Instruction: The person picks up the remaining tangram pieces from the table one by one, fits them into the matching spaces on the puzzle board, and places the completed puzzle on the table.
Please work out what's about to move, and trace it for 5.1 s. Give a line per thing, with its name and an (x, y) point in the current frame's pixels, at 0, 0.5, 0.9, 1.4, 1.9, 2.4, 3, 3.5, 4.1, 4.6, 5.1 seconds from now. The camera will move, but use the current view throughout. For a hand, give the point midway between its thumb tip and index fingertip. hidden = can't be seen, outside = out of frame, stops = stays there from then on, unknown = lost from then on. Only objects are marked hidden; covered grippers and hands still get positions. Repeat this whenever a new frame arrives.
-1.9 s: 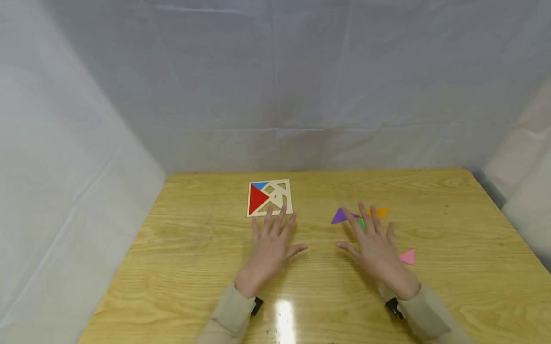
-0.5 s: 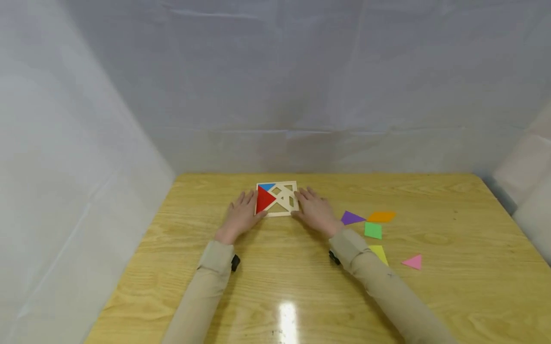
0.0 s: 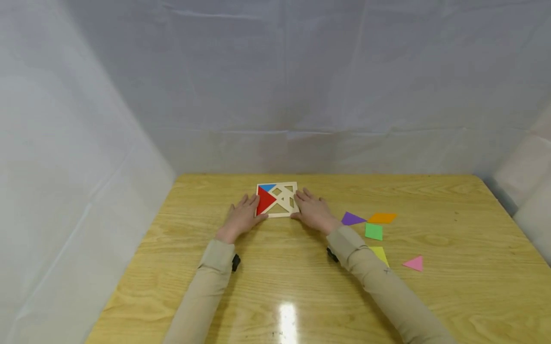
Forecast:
wooden tangram puzzle board: (278, 200) (277, 199) (280, 201) (284, 204) (287, 209) (291, 213) (300, 220) (305, 223) (314, 228) (321, 233) (326, 236)
right hand: (285, 203) (287, 203) (289, 205) (293, 209) (297, 213) (301, 217) (311, 225) (316, 228) unknown

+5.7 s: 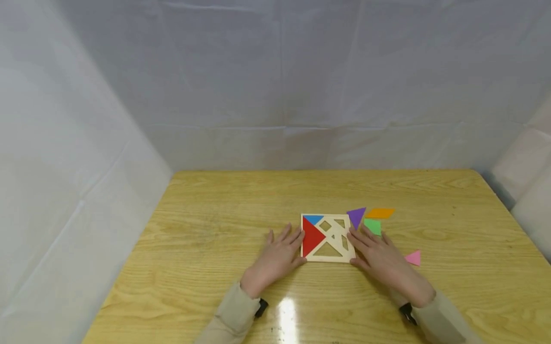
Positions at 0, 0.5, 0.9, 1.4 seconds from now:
right hand: (338, 244) (339, 246) (339, 247) (363, 250)

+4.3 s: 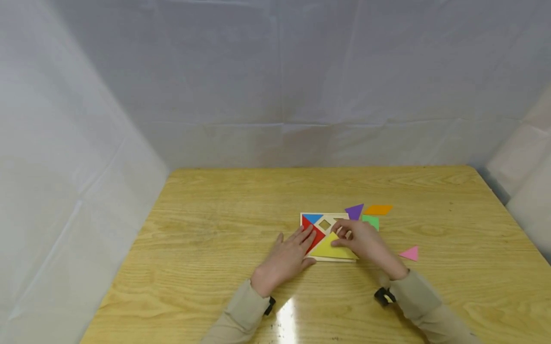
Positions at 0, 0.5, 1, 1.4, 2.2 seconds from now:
right hand: (323, 237) (317, 238) (321, 241) (326, 230) (363, 202)

